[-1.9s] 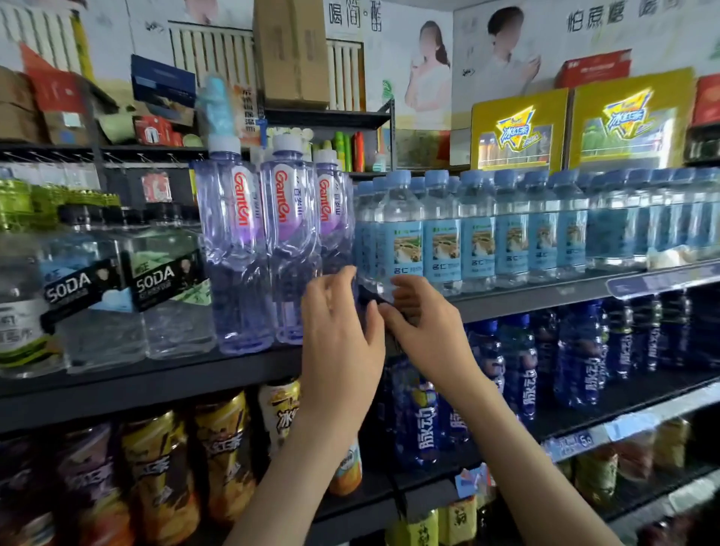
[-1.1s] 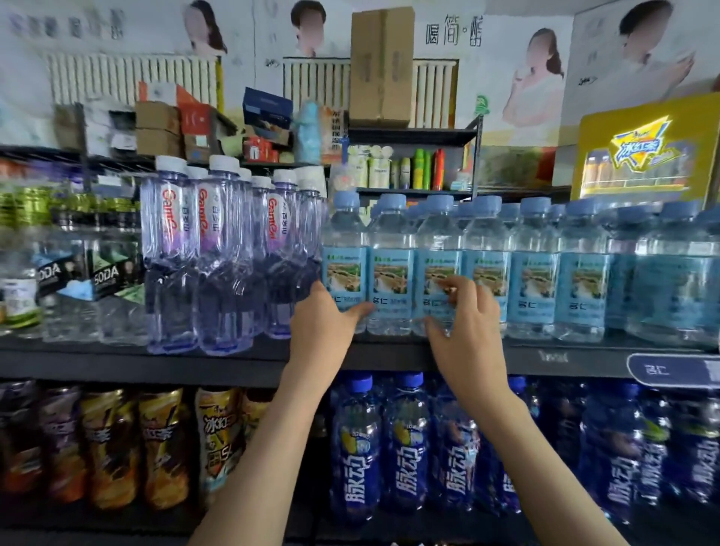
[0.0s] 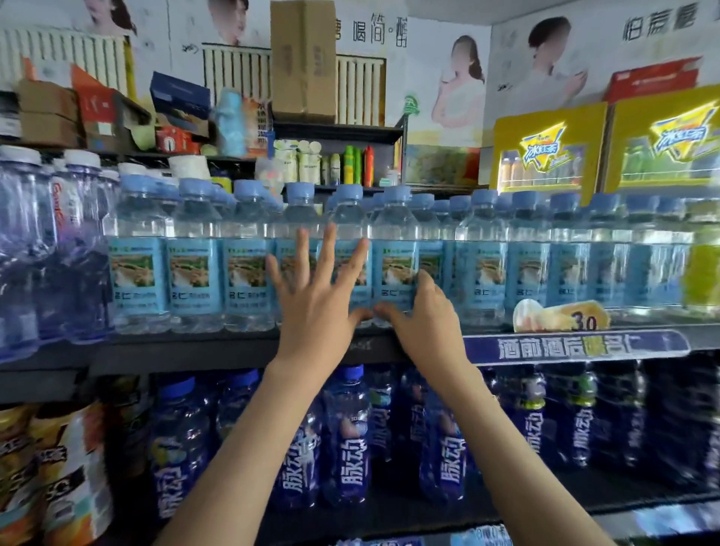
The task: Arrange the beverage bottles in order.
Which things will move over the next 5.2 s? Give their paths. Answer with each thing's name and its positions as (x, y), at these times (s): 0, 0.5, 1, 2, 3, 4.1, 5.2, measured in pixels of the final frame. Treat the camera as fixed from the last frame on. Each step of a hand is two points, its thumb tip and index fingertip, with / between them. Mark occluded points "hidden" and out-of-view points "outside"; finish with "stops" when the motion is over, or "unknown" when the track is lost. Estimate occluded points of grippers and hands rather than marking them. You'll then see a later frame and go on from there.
left hand: (362, 308)/(361, 233) (394, 305)/(399, 255) (572, 321)/(566, 278) (712, 311)/outside outside (656, 462)/(618, 433) outside
right hand: (376, 297)/(420, 259) (417, 288)/(432, 261) (590, 313)/(593, 296) outside outside (669, 440)/(687, 407) outside

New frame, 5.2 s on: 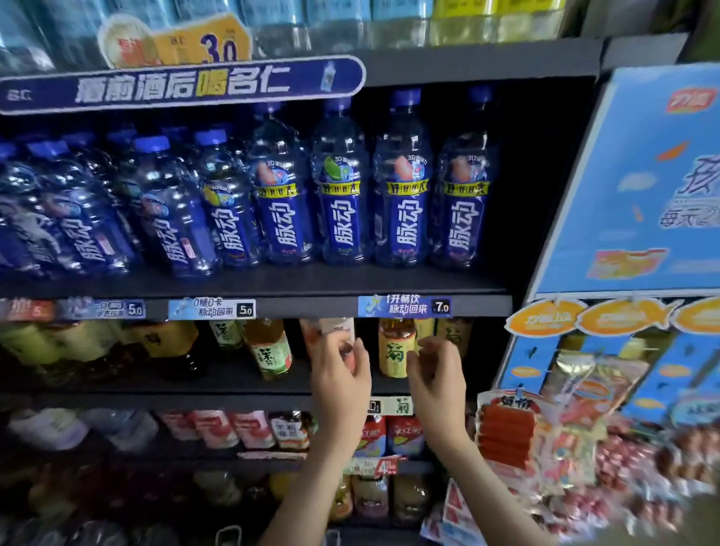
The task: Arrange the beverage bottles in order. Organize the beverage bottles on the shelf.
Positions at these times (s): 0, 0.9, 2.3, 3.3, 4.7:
small chrysanthemum tea bottle: (396, 347) (396, 336) (382, 327) (387, 325) (383, 331)
left hand: (356, 339)/(350, 341) (410, 360)/(383, 342) (398, 352)/(364, 332) (387, 349)/(362, 318) (428, 360)/(366, 328)
right hand: (410, 352)/(417, 345) (421, 372)/(434, 353) (431, 359)/(451, 341) (409, 318)/(441, 291) (441, 349)/(478, 329)

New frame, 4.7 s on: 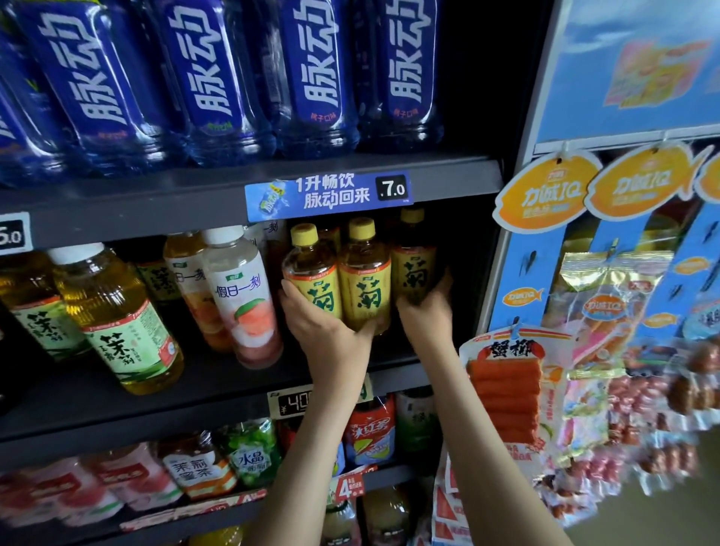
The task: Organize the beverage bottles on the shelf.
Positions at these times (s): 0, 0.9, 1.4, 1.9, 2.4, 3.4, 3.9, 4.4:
white peach drink bottle: (242, 298) (242, 298) (252, 294) (260, 290) (242, 294) (227, 296) stops
orange drink bottle with white label: (198, 290) (198, 290) (199, 291) (208, 290) (190, 303) stops
small jasmine tea bottle: (118, 321) (118, 321) (118, 321) (118, 321) (118, 321) (151, 309) (158, 316) (158, 316)
left hand: (383, 314)/(286, 281) (269, 338)/(238, 311) (215, 324)/(179, 301) (232, 324)/(195, 312) (198, 358)/(182, 331) (74, 376)/(32, 339) outside outside
right hand: (398, 300)/(442, 267) (298, 341)/(346, 306) (227, 328)/(279, 302) (242, 336)/(287, 309) (228, 347)/(268, 316) (124, 348)/(173, 338) (80, 363)/(131, 339) outside

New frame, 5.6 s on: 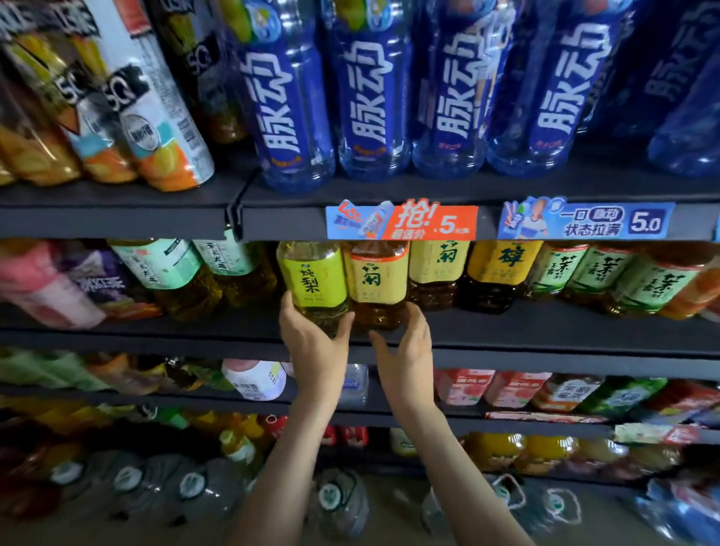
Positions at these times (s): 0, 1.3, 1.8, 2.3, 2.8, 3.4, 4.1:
large pear drink bottle with lime label: (315, 284) (321, 261) (322, 268) stops
large chrysanthemum tea bottle: (377, 281) (377, 261) (373, 270) (373, 270) (373, 270) (373, 270) hidden
large tea bottle with mint label: (169, 276) (169, 276) (169, 276) (172, 265) (194, 253) (181, 267) (181, 267)
large tea bottle with mint label: (234, 268) (234, 268) (234, 268) (234, 268) (235, 252) (227, 266) (227, 266)
large purple iced tea bottle: (107, 284) (107, 284) (107, 284) (107, 284) (107, 284) (107, 284) (100, 270)
left hand: (349, 312)/(287, 290) (349, 294)/(289, 267) (240, 321)/(201, 307) (202, 309)/(152, 288) (213, 291)/(167, 269) (85, 314)/(47, 308) (69, 298)/(20, 272)
right hand: (374, 329)/(404, 300) (373, 304)/(401, 289) (292, 355)/(313, 325) (218, 302)/(260, 273) (212, 274)/(256, 262) (141, 323)/(178, 295) (89, 282)/(150, 266)

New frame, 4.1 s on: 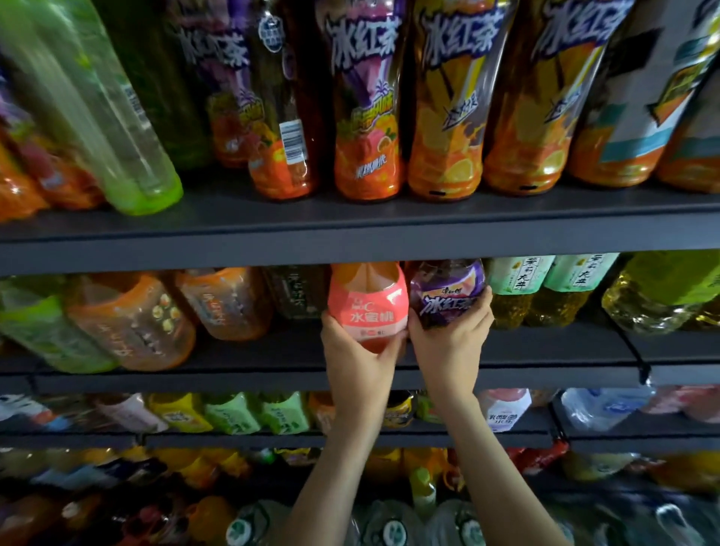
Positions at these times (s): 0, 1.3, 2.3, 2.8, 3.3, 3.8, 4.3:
large pink peach drink bottle: (368, 304) (327, 315) hidden hidden hidden hidden hidden
large purple iced tea bottle: (447, 293) (394, 306) hidden hidden hidden hidden hidden
left hand: (407, 327)/(327, 301) (118, 397)/(74, 380) outside outside outside outside outside
right hand: (406, 308)/(487, 286) (153, 416)/(192, 371) outside outside outside outside outside

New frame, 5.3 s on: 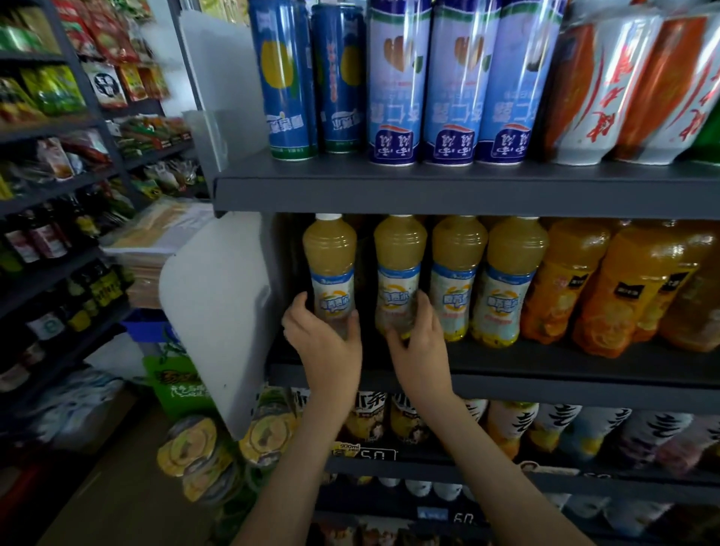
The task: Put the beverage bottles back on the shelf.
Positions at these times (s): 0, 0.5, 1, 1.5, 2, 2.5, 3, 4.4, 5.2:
orange juice bottle with black logo: (624, 287) (624, 287) (624, 287) (624, 287) (625, 288) (613, 280) stops
amber drink bottle with white cap: (695, 298) (695, 298) (695, 298) (695, 298) (695, 298) (695, 298) (714, 285) outside outside
orange juice bottle with black logo: hidden hidden hidden hidden outside outside outside outside (716, 281)
left hand: (353, 314)/(309, 294) (364, 302)/(337, 284) (391, 315)/(353, 289) (464, 331)/(441, 291) (566, 322)/(525, 289) (601, 325)/(569, 278) (601, 341)/(635, 268) outside outside/(710, 287)
right hand: (388, 325)/(418, 290) (384, 307)/(418, 284) (431, 314)/(441, 292) (503, 322)/(524, 297) (601, 333)/(645, 321) (611, 330)/(635, 308) (690, 320)/outside outside outside

